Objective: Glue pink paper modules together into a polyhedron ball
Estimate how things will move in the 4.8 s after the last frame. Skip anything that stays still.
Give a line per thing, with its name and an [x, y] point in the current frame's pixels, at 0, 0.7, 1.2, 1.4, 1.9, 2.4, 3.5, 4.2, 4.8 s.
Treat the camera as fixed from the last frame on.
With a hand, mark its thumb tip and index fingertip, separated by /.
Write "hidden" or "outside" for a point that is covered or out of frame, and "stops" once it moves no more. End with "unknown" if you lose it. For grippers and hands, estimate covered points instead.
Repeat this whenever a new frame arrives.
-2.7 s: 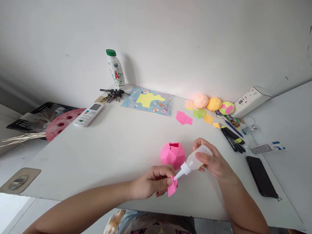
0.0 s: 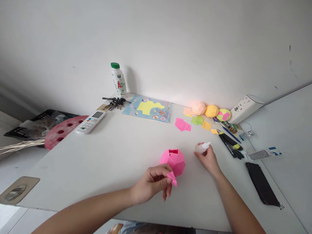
pink paper polyhedron ball: [173, 161] [173, 161] [173, 161] [172, 163] [173, 164] [172, 166] [174, 171] stops
folded pink paper module: [172, 179] [170, 175] [182, 155] [185, 146] [184, 148] [183, 151] [180, 164] [179, 163] [181, 167]
left hand: [172, 180]/[174, 187] [171, 180]/[176, 182] [167, 166]/[166, 161] [173, 174]/[163, 150] [170, 180]/[166, 148] [169, 182]/[171, 151] [169, 188]/[174, 153] [171, 188]/[174, 154] [172, 189]/[174, 154]
right hand: [195, 151]/[200, 144] [175, 185]/[175, 179] [183, 157]/[184, 159] [187, 145]/[186, 148] [186, 146]/[186, 151] [185, 148]/[185, 154] [183, 161]/[184, 166] [182, 162]/[181, 165] [184, 164]/[185, 169]

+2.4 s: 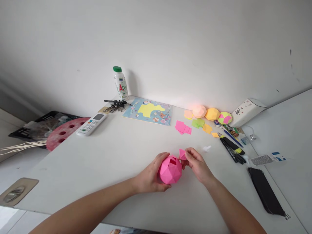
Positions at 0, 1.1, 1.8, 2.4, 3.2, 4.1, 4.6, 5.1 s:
pink paper polyhedron ball: [171, 170] [173, 176] stops
folded pink paper module: [183, 155] [179, 169] [178, 167] [180, 172] [180, 173] [178, 176] [178, 179] [179, 180]
left hand: [168, 187]/[170, 154] [168, 193]/[173, 157] [170, 194]/[174, 157] [170, 195]/[174, 158] [171, 196]/[174, 159] [172, 197]/[174, 160] [173, 198]/[174, 162] [174, 200]/[175, 163]
right hand: [185, 152]/[185, 157] [182, 166]/[183, 171] [181, 166]/[181, 169] [183, 169]/[185, 173] [183, 170]/[185, 177] [182, 174]/[183, 179] [181, 177]/[183, 185] [180, 177]/[184, 189]

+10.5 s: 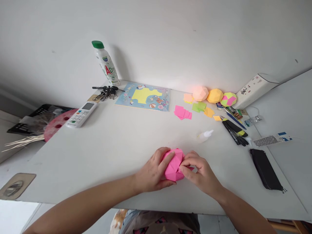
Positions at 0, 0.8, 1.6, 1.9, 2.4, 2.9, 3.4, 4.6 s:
right hand: [182, 166]/[182, 175] [182, 166]/[186, 168] [181, 164]/[182, 166] [183, 166]/[185, 164] [180, 164]/[183, 170] [179, 164]/[183, 171] [178, 166]/[182, 173] [177, 166]/[181, 174]

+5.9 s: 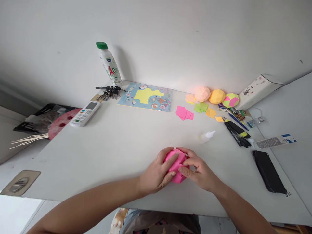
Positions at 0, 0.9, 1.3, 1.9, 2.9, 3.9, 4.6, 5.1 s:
folded pink paper module: [177, 168] [175, 165] [175, 166] [174, 167] [172, 168] [172, 164] stops
left hand: [174, 173]/[179, 152] [172, 168]/[175, 163] [175, 168]/[172, 175] [175, 171]/[166, 179] [176, 172]/[168, 180] [172, 171]/[177, 173] stops
right hand: [179, 167]/[182, 175] [180, 165]/[177, 148] [183, 160]/[176, 151] [181, 162]/[175, 151] [180, 164]/[176, 151] [176, 167]/[169, 153] [174, 171]/[168, 153] [174, 174]/[170, 153]

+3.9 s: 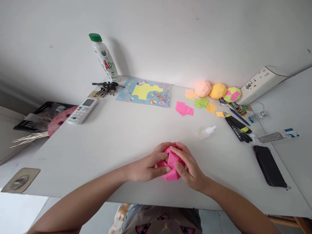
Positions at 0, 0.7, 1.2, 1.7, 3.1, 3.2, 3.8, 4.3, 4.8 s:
pink paper polyhedron ball: [171, 164] [171, 164] [171, 164] [172, 162] [174, 164] [174, 163] [178, 163] [177, 162] [177, 161]
left hand: [172, 168]/[177, 169] [173, 163]/[176, 168] [174, 164]/[175, 169] [166, 157]/[171, 147] [174, 188]/[172, 143] [174, 186]/[171, 143] [174, 181]/[174, 145] [173, 180]/[175, 146] [173, 179]/[174, 143]
right hand: [176, 163]/[169, 149] [174, 167]/[168, 150] [174, 170]/[169, 150] [173, 175]/[173, 148] [181, 164]/[173, 147] [183, 162]/[174, 147] [186, 165]/[178, 151] [190, 164]/[179, 149] [190, 160]/[178, 149]

